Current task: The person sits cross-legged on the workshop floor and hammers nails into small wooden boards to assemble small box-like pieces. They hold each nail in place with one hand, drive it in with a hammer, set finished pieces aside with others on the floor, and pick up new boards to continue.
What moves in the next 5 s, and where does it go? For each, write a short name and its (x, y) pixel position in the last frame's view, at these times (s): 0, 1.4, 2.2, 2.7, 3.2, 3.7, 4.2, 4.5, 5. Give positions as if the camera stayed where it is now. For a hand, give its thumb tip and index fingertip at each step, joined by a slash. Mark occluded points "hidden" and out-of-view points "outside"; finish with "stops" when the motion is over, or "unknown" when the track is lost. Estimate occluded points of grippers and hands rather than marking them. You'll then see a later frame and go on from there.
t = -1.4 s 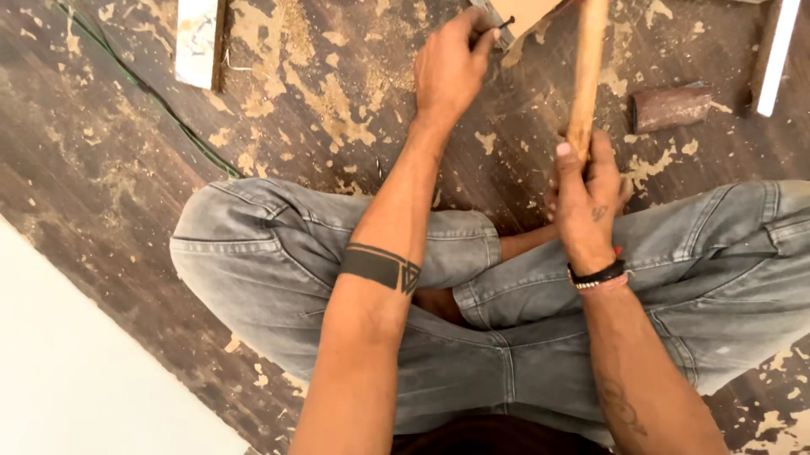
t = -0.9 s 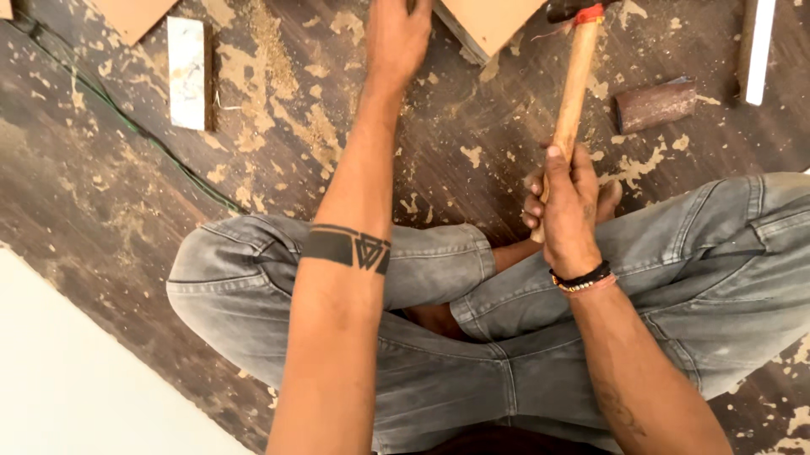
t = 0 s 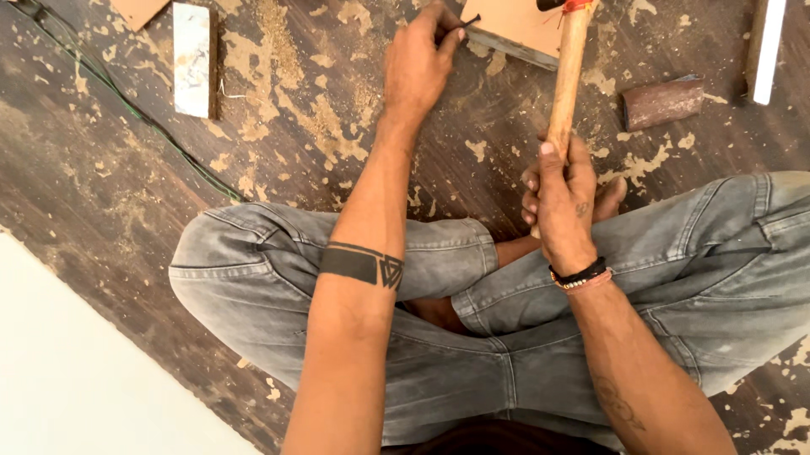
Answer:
wooden-handled hammer with red collar: (566, 91) (618, 58) (536, 95) (628, 99) (556, 99) (550, 106) (540, 112) (524, 119) (524, 122)
long black nail: (464, 24) (474, 17) hidden hidden outside outside outside outside outside
tan board box with marbled sides: (521, 23) (521, 23) (521, 23) (544, 4) (440, 41) outside outside stops
left hand: (460, 30)/(455, 27) (465, 27)/(459, 25) (473, 29)/(462, 25) (481, 2)/(478, 8) outside/(392, 2) outside/(57, 9) outside outside outside
right hand: (549, 143)/(539, 137) (567, 161)/(577, 139) (534, 156)/(552, 133) (605, 130)/(588, 130) (549, 130)/(539, 135) (539, 130)/(525, 133) (528, 135)/(515, 135) (516, 143)/(502, 144) (515, 147)/(500, 147)

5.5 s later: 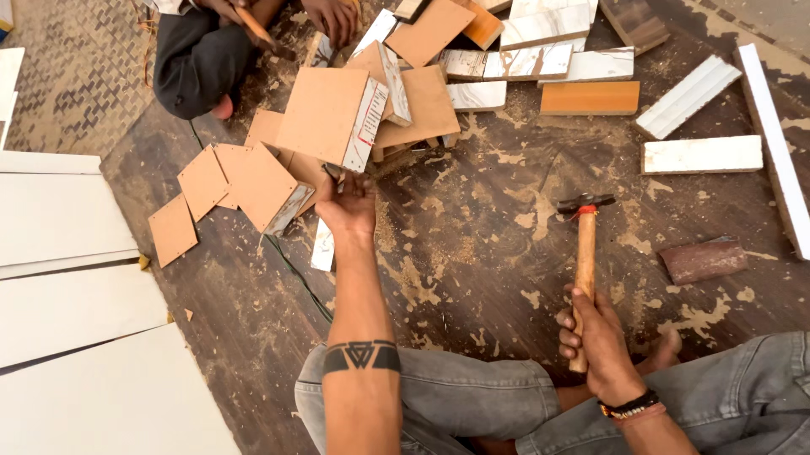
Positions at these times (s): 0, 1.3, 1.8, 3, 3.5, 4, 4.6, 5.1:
wooden-handled hammer with red collar: (585, 268) (619, 260) (614, 260) (602, 228) (596, 248) (583, 278) (574, 278) (574, 276)
long black nail: (328, 172) (474, 204) (464, 201) (517, 227) (522, 219) (527, 212) (510, 188) (510, 208)
tan board box with red-printed side: (332, 118) (547, 223) (534, 195) (541, 176) (516, 183) (505, 191) (530, 193) (522, 195)
left hand: (328, 177)/(337, 169) (468, 212)/(464, 211) (463, 208)/(465, 205) (512, 230)/(507, 226) (515, 222)/(512, 217) (521, 219)/(518, 214) (500, 200)/(498, 194) (504, 214)/(500, 209)
right hand: (578, 293)/(564, 291) (609, 281)/(595, 276) (611, 281)/(598, 288) (587, 260)/(589, 254) (592, 281)/(581, 273) (578, 306)/(571, 307) (572, 305)/(559, 300) (576, 301)/(560, 296)

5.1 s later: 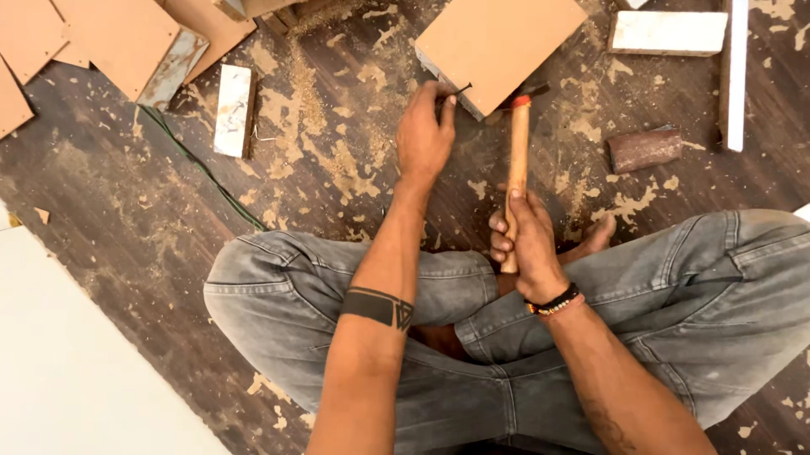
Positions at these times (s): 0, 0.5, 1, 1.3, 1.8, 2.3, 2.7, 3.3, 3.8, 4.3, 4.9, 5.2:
wooden-handled hammer with red collar: (518, 167) (535, 165) (565, 153) (617, 187) (558, 145) (556, 153) (543, 150) (604, 127) (547, 123) (549, 136) (570, 132) (559, 93)
long black nail: (459, 91) (465, 103) (469, 105) (473, 104) (475, 100) (445, 81) (448, 80) (453, 78) (457, 76) (471, 110) (453, 84) (471, 101)
tan board box with red-printed side: (499, 40) (471, 87) (471, 87) (471, 87) (471, 87) (471, 87) (471, 87) (471, 87) (471, 87) (471, 87) (519, 38) (536, 56)
left hand: (452, 97)/(448, 92) (458, 108)/(460, 106) (458, 107)/(460, 109) (461, 111)/(461, 107) (462, 103)/(462, 98) (441, 88)/(439, 81) (441, 84)/(440, 84) (447, 85)/(438, 88) (449, 86)/(443, 80) (472, 117)/(469, 111) (444, 87)/(440, 79) (462, 109)/(461, 103)
right hand: (518, 192)/(501, 189) (533, 186)/(515, 184) (550, 187)/(539, 177) (549, 234)/(574, 195) (544, 198)/(545, 192) (544, 196)/(539, 185) (534, 198)/(530, 189) (537, 180)/(553, 160) (537, 171)/(538, 171) (537, 161)/(530, 175) (551, 157)/(548, 156) (549, 124)/(540, 122)

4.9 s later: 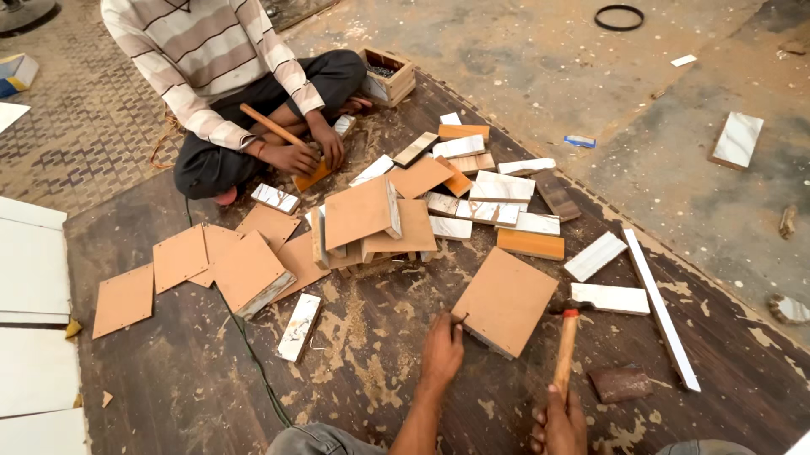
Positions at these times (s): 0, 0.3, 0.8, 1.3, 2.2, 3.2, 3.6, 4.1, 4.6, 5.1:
wooden-handled hammer with red collar: (563, 367) (546, 334) (545, 346) (557, 360) (554, 385) (534, 389) (533, 380) (594, 408) (564, 381) (588, 407)
long black nail: (462, 320) (477, 334) (472, 333) (482, 333) (473, 337) (476, 340) (477, 339) (481, 339) (481, 334) (535, 387)
tan board box with red-printed side: (504, 302) (517, 313) (503, 304) (503, 295) (495, 290) stops
left hand: (455, 321)/(452, 315) (470, 340)/(468, 334) (469, 337)/(470, 333) (477, 337)/(478, 332) (471, 343)/(469, 335) (471, 345)/(472, 342) (474, 346)/(473, 340) (475, 346)/(475, 340) (475, 341)/(475, 335) (527, 387)/(524, 375)
right hand: (551, 389)/(549, 387) (542, 359)/(535, 356) (539, 360)/(534, 362) (552, 372)/(544, 371) (547, 414)/(540, 413) (528, 428)/(529, 413) (529, 436)/(547, 409) outside/(559, 425) (556, 427)/(553, 420) (580, 426)/(565, 423)

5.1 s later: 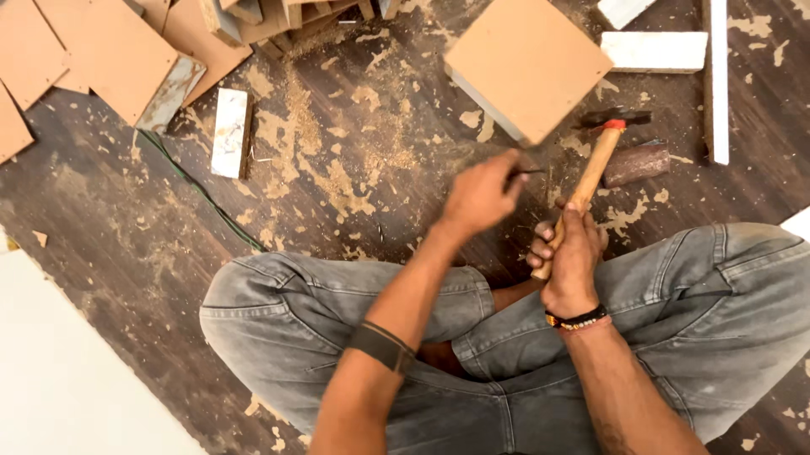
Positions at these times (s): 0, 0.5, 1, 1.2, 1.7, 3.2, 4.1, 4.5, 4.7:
wooden-handled hammer with red collar: (586, 187) (564, 173) (560, 145) (556, 152) (546, 155) (576, 152) (580, 143) (562, 153) (555, 154)
long black nail: (529, 172) (445, 95) (447, 111) (479, 111) (492, 104) (499, 97) hidden hidden hidden
tan board box with red-printed side: (526, 66) (515, 64) (475, 50) (464, 92) stops
left hand: (519, 173)/(517, 160) (442, 103)/(436, 90) (444, 117)/(435, 109) (473, 119)/(468, 113) (485, 113)/(476, 106) (473, 110)/(484, 96) (428, 100)/(420, 97) (437, 104)/(434, 97) (438, 105)/(436, 99)
right hand: (574, 207)/(557, 204) (546, 195)/(540, 201) (547, 167)/(541, 171) (543, 179)/(538, 183) (535, 183)/(527, 182) (548, 205)/(557, 191) (556, 193)/(556, 183) (546, 197)/(543, 184) (539, 201)/(538, 188)

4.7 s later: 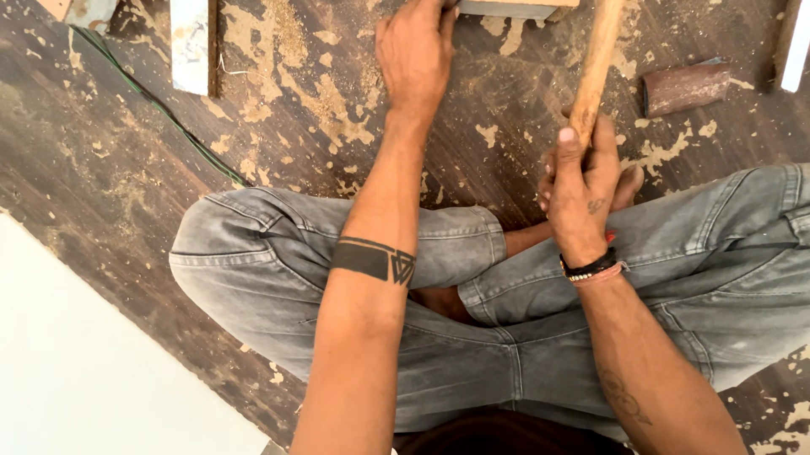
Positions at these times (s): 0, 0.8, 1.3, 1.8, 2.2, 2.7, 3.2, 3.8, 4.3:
wooden-handled hammer with red collar: (592, 73) (557, 53) (602, 54) (597, 62) (592, 66) (578, 68) (537, 73) (651, 77) (617, 87)
tan board box with red-printed side: (514, 5) (514, 5) outside (532, 8) (515, 16) (515, 16) (515, 16) (530, 11) outside
left hand: (451, 8)/outside (460, 4)/(455, 0) outside (462, 16)/(462, 12) (456, 15)/(456, 7) (457, 14)/(453, 5) (463, 14)/(452, 5) (478, 8)/(471, 2) outside
right hand: (567, 132)/(565, 116) (547, 112)/(559, 100) (574, 107)/(570, 100) (575, 107)/(569, 101) (572, 108)/(565, 99) (559, 111)/(556, 105) (544, 132)/(561, 111) (622, 103)/(602, 101) (598, 117)/(575, 118)

